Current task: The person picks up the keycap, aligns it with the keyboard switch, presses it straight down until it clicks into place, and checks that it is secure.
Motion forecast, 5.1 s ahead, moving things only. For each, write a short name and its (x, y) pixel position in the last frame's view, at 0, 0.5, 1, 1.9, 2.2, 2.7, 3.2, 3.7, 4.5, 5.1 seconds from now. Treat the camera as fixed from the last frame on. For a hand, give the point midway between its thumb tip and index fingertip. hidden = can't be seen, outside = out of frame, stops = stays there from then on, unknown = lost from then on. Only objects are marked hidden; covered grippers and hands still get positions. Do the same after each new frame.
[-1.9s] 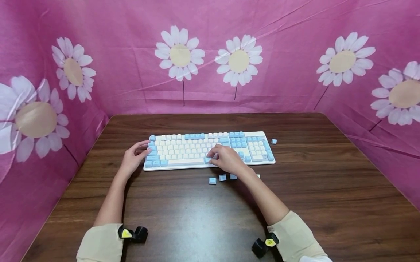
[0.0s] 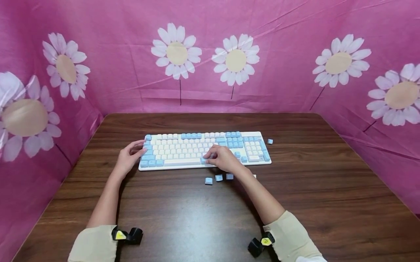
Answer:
right hand: (208, 161) (207, 162) (207, 162) (209, 162) (209, 163) (210, 169) (211, 181) (212, 183) (213, 183) (213, 179)

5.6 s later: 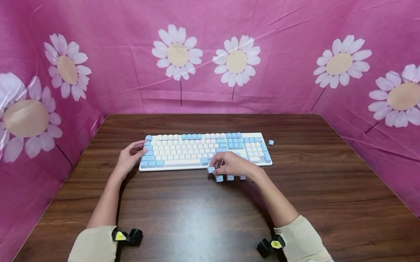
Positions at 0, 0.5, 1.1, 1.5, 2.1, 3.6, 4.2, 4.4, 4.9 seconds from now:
light blue keycap: (211, 170) (212, 162) stops
right hand: (215, 172) (217, 164) stops

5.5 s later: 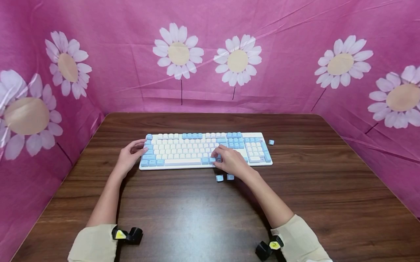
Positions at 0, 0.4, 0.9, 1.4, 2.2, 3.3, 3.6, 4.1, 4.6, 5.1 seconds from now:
right hand: (216, 162) (215, 162) (215, 161) (215, 161) (215, 161) (215, 163) (215, 163) (215, 163) (218, 164) (223, 173)

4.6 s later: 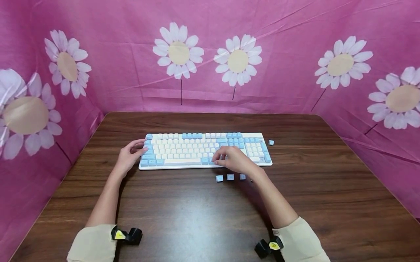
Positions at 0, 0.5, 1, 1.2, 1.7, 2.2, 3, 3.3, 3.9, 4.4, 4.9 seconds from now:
light blue keycap: (219, 178) (219, 178) (219, 177) (219, 178) (219, 178) (218, 177) (218, 177) (218, 176) (219, 172) (219, 167) (219, 163)
right hand: (218, 164) (223, 174) (222, 181) (222, 181) (223, 181) (222, 181) (221, 181) (220, 180) (221, 175) (221, 170) (221, 165)

